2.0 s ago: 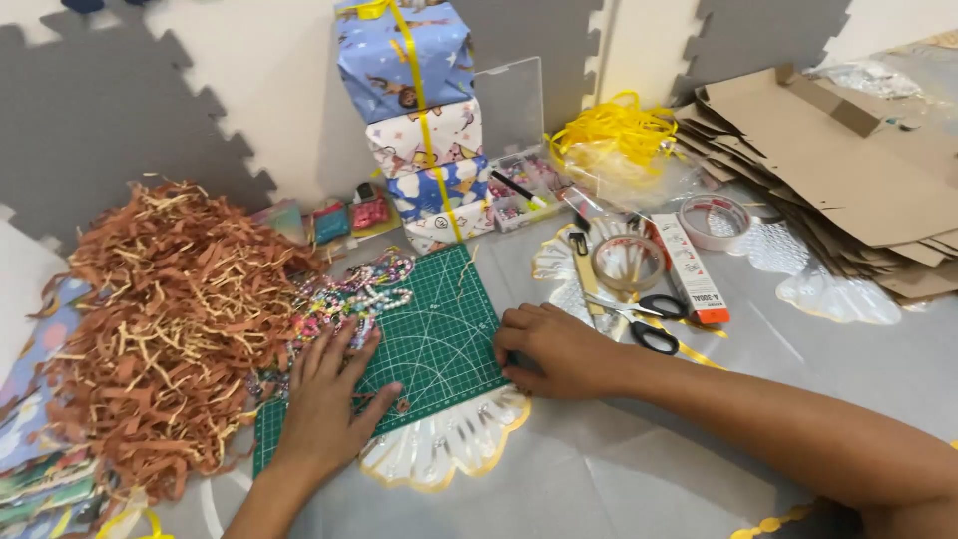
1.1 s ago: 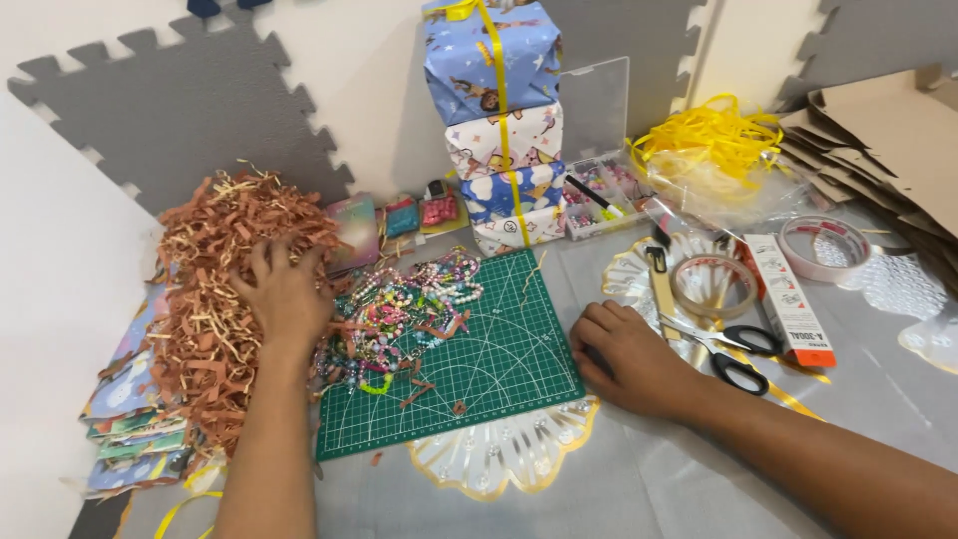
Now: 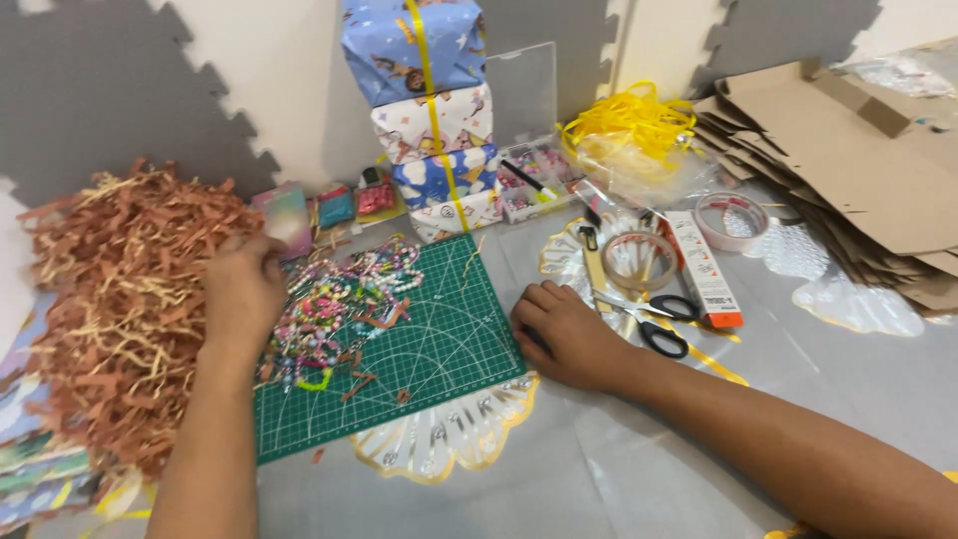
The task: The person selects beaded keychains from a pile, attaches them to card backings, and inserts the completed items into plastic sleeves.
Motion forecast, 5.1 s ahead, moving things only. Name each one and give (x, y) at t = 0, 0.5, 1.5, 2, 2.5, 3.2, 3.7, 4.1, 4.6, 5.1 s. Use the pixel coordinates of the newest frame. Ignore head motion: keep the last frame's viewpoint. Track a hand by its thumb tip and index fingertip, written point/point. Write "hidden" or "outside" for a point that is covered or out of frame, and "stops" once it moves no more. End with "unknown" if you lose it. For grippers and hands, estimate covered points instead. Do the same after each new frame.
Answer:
tangled pile of beaded keychains: (338, 304) (338, 304) (324, 301) (320, 296) (311, 297) (315, 292) (313, 294) (321, 289) (305, 291) (302, 290)
left hand: (273, 262)/(285, 253) (326, 275)/(311, 273) (297, 264)/(298, 258) (282, 271)/(264, 248) (298, 335)/(306, 306) (319, 281)/(318, 265) (256, 278)/(271, 267) (340, 304)/(318, 278) (279, 270)/(280, 258) (245, 276)/(254, 260)
right hand: (516, 340)/(523, 333) (517, 339)/(523, 332) (399, 315)/(396, 302) (376, 296)/(380, 294) (358, 297)/(358, 291) (348, 316)/(348, 271) (382, 285)/(373, 279) (373, 293)/(372, 290) (386, 257)/(389, 260) (389, 246)/(393, 248)

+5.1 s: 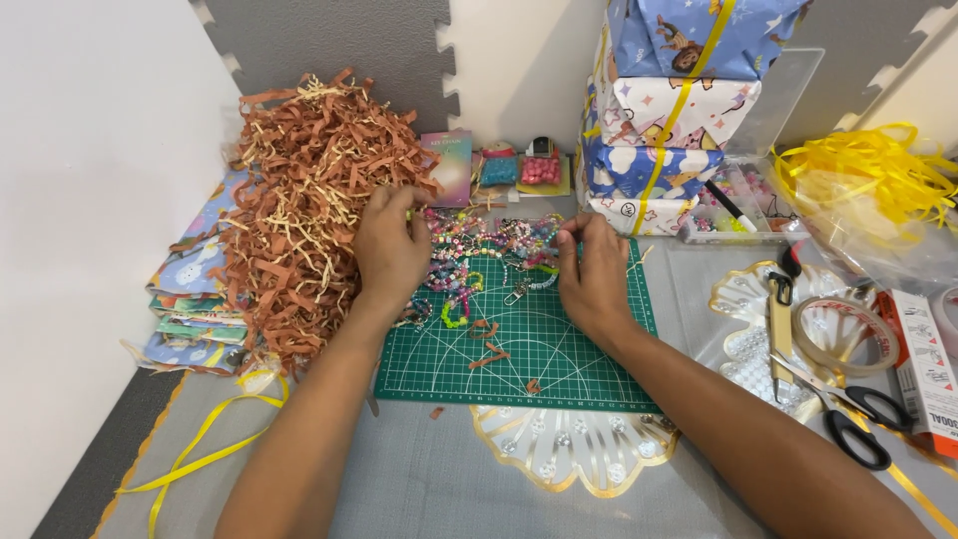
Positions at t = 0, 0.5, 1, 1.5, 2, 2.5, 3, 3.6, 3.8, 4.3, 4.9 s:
tangled pile of beaded keychains: (479, 253) (482, 251) (485, 253) (486, 255) (497, 262) (511, 254) (497, 256) (509, 248) (513, 255) (508, 242) (506, 251)
left hand: (417, 218)/(429, 206) (459, 262)/(450, 251) (464, 239)/(461, 234) (485, 225)/(485, 214) (510, 255)/(512, 237) (507, 269)/(503, 230) (431, 222)/(440, 217) (537, 306)/(532, 260) (492, 287)/(475, 280) (548, 293)/(549, 257) (491, 268)/(494, 240)
right hand: (564, 232)/(565, 234) (536, 279)/(529, 274) (530, 278)/(525, 277) (519, 272)/(514, 255) (518, 261)/(522, 273) (564, 225)/(544, 226) (610, 214)/(581, 221) (614, 209)/(592, 218) (608, 213)/(602, 215) (584, 216)/(601, 193) (567, 225)/(564, 208)

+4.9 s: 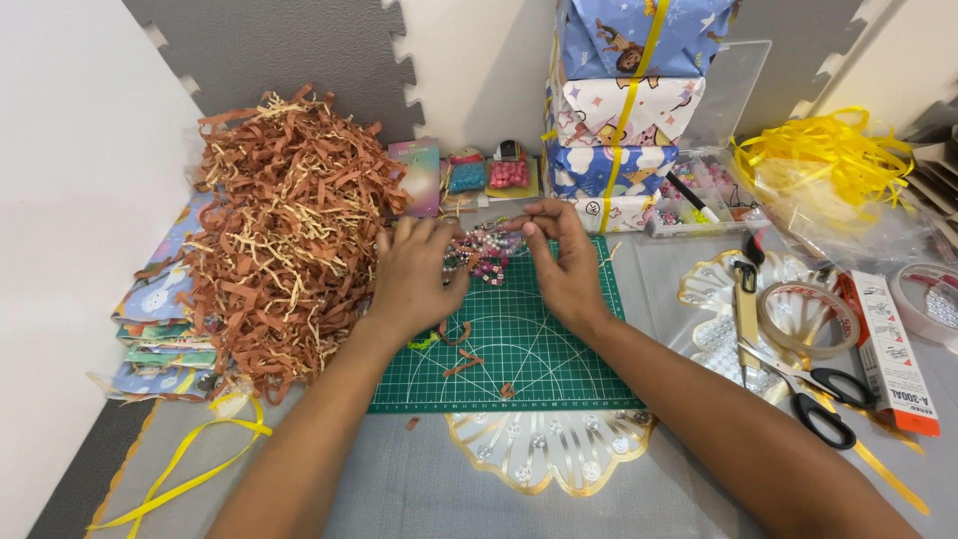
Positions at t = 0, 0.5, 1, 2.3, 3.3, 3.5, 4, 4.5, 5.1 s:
tangled pile of beaded keychains: (473, 256) (473, 255) (439, 276) (442, 287) (431, 278) (431, 277) (428, 272) (420, 265) (438, 275)
left hand: (461, 273)/(462, 245) (458, 277)/(453, 272) (424, 224)/(417, 219) (442, 268)/(443, 252) (381, 282)/(387, 264) (402, 262)/(406, 243) (391, 204)/(386, 196) (362, 167)/(369, 167) (441, 214)/(449, 219)
right hand: (529, 226)/(525, 210) (518, 244)/(510, 234) (508, 241)/(498, 230) (479, 282)/(480, 262) (464, 300)/(461, 280) (471, 293)/(465, 273) (471, 286)/(464, 248) (472, 284)/(471, 263) (468, 288)/(473, 247)

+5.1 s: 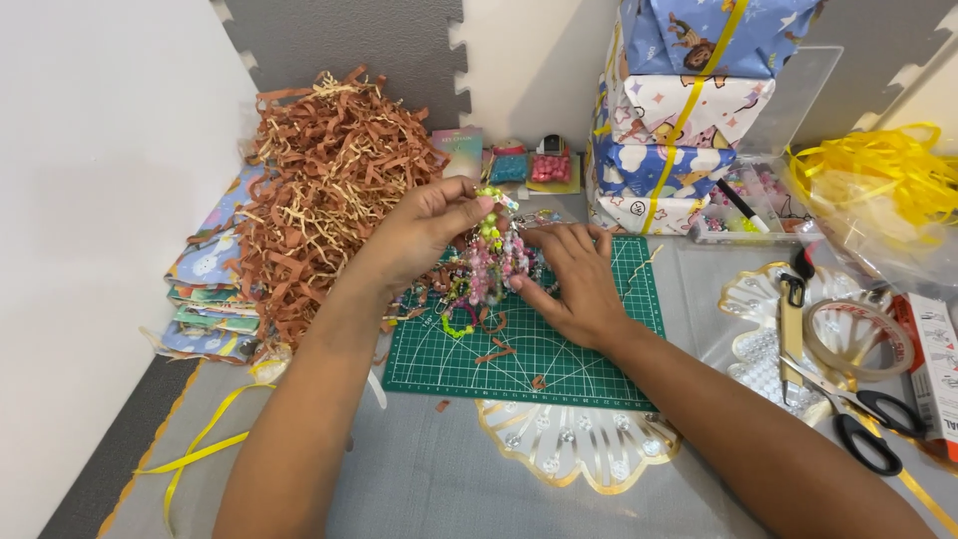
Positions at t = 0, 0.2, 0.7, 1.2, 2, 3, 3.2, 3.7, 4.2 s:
tangled pile of beaded keychains: (484, 262) (486, 261) (483, 261) (486, 259) (487, 260) (495, 263) (502, 263) (516, 262) (521, 263)
left hand: (495, 201)/(500, 207) (501, 206)/(507, 211) (476, 192)/(479, 210) (448, 173)/(470, 186) (460, 193)/(477, 194) (456, 278)/(461, 277) (477, 265)/(485, 267) (515, 284)/(521, 275) (515, 277)/(514, 268)
right hand: (511, 278)/(518, 237) (522, 265)/(526, 256) (546, 245)/(547, 259) (557, 238)/(553, 265) (572, 231)/(562, 263) (550, 249)/(543, 243) (550, 251)/(542, 241) (556, 268)/(535, 256) (541, 272)/(527, 259)

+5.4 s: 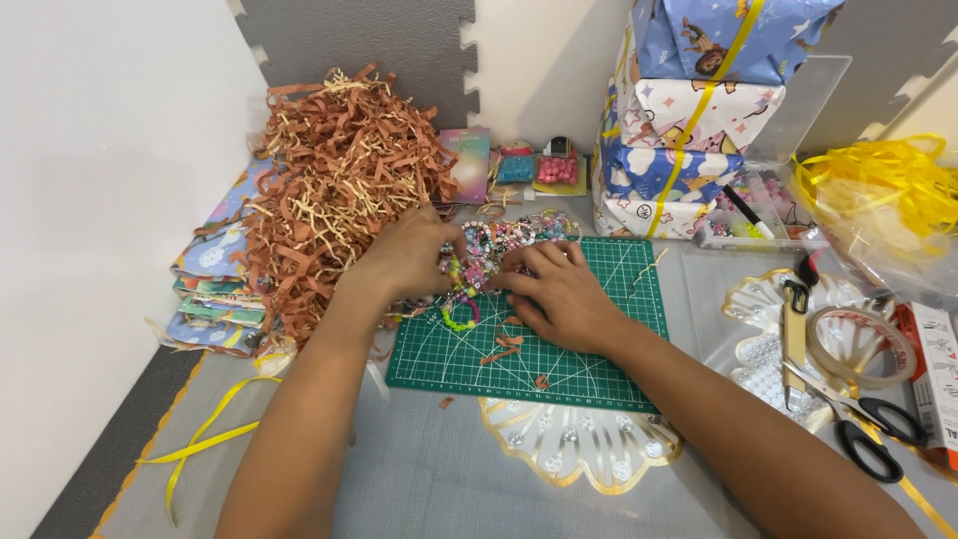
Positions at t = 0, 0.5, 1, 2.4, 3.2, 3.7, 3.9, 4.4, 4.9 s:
tangled pile of beaded keychains: (485, 259) (481, 258) (472, 257) (482, 256) (481, 255) (508, 242) stops
pink and white beaded keychain: hidden hidden hidden hidden hidden (501, 270) (507, 273) (536, 275) (567, 265)
left hand: (446, 286)/(455, 267) (433, 298)/(456, 274) (438, 236)/(440, 231) (460, 242)/(461, 238) (457, 226)/(455, 220) (501, 231)/(517, 238) (506, 231)/(518, 234) (519, 233)/(534, 218) (480, 185)/(471, 172)
right hand: (509, 298)/(492, 286) (524, 278)/(517, 247) (535, 285)/(510, 277) (521, 277)/(514, 252) (521, 275)/(515, 268) (527, 276)/(518, 249) (519, 274)/(510, 262) (549, 227)/(516, 257) (576, 237)/(548, 243)

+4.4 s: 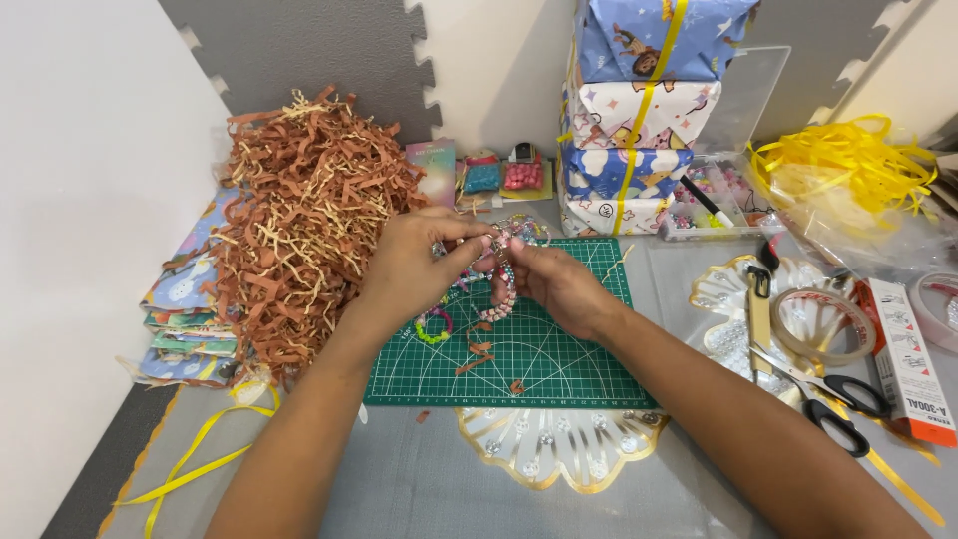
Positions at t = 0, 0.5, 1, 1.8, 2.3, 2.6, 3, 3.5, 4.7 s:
pink and white beaded keychain: (501, 281) (533, 270) (528, 268) (520, 266) stops
pastel backing card: (433, 174) (433, 174) (433, 174) (427, 155) (428, 157) (428, 158) (422, 151) (433, 152) (431, 171)
left hand: (481, 242)/(494, 227) (448, 196)/(439, 184) (457, 210)/(408, 184) (450, 208)/(432, 185) (437, 210)/(432, 203) (441, 213)/(424, 191) (429, 193)/(421, 183) (427, 141)/(421, 137) (448, 206)/(436, 190)
right hand: (510, 234)/(482, 266) (539, 241)/(513, 249) (535, 242)/(513, 252) (533, 244)/(510, 255) stops

